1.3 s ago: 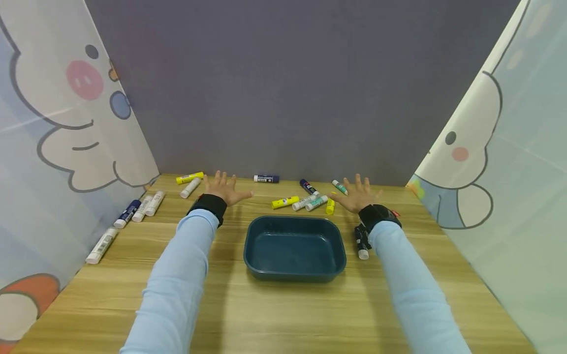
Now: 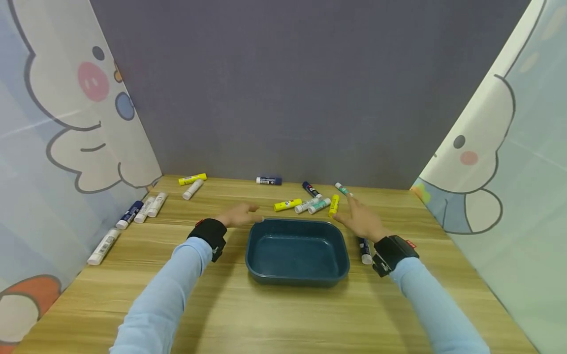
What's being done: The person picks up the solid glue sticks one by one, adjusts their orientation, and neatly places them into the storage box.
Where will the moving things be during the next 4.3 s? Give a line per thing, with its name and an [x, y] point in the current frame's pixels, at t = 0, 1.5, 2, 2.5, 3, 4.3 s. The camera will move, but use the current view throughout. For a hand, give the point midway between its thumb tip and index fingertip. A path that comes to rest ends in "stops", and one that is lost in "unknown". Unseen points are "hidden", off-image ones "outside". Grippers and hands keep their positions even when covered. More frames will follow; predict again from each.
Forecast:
dark blue glue stick: [365, 251] [365, 251] [365, 251] [363, 244] [361, 244] [330, 232]
left hand: [258, 214] [259, 225] stops
right hand: [342, 204] [365, 230] [369, 248] [364, 249] [363, 249] [329, 233]

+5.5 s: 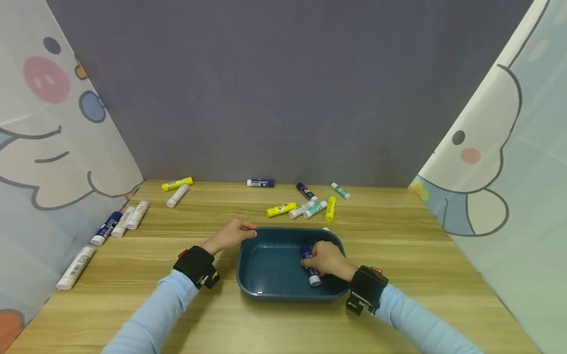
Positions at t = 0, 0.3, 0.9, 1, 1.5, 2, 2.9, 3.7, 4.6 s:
dark blue glue stick: [311, 265] [311, 265] [309, 266] [308, 266] [296, 270] stops
right hand: [309, 271] [309, 271] [307, 272] [306, 272] [305, 269] [311, 262] [343, 217] [340, 214] [332, 214]

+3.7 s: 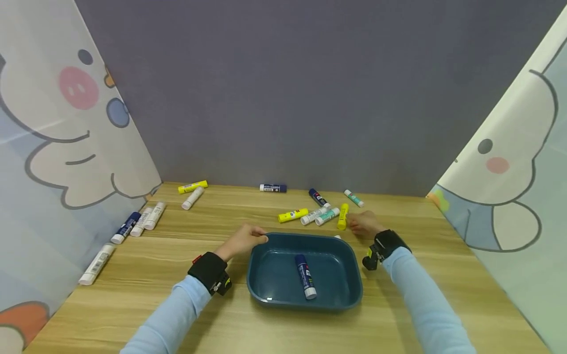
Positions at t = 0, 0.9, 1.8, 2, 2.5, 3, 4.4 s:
yellow glue stick: [343, 216] [342, 216] [351, 217] [350, 217] [345, 215] [338, 223] [317, 272]
right hand: [352, 221] [344, 221] [355, 221] [353, 221] [346, 220] [337, 229] [318, 283]

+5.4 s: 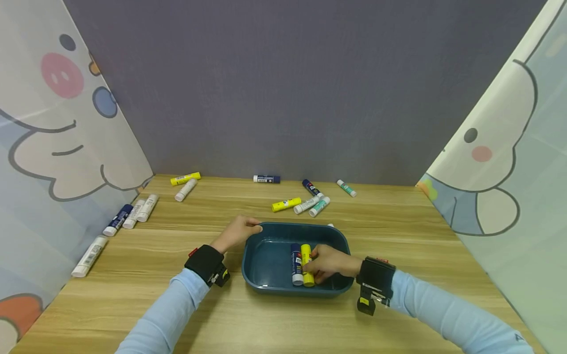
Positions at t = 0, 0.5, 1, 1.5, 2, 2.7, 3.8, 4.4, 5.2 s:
right hand: [306, 270] [305, 266] [309, 247] [324, 222] [340, 208] [353, 190] [350, 190] [350, 190] [345, 185]

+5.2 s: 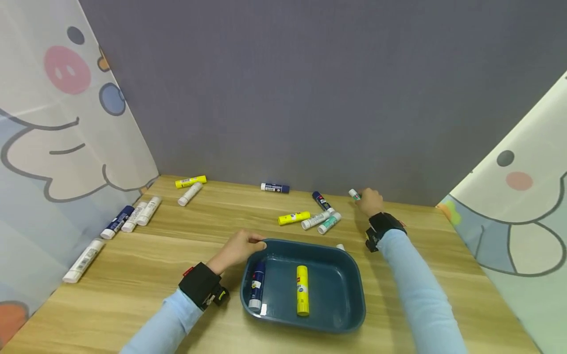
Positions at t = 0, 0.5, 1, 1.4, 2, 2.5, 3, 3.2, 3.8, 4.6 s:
white and teal glue stick: [358, 199] [352, 200] [352, 220] [337, 256] [319, 289] [311, 293] stops
right hand: [359, 200] [352, 199] [351, 217] [334, 250] [316, 280] [312, 285] [317, 269] [325, 254] [354, 238] [346, 257]

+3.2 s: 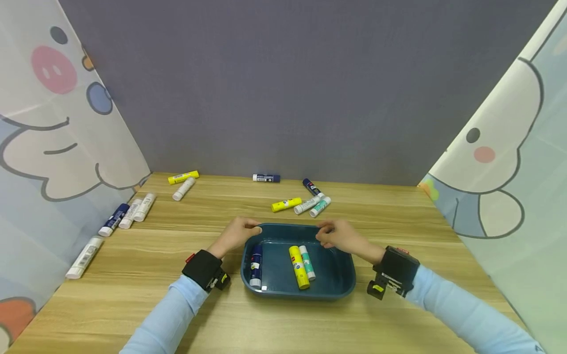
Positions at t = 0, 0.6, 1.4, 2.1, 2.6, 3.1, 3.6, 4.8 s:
white and teal glue stick: [332, 227] [332, 227] [332, 227] [341, 236] [345, 219] [338, 224] [324, 245] [305, 266]
right hand: [318, 233] [344, 218] [337, 236] [341, 236] [342, 219] [333, 224] [320, 245] [304, 268]

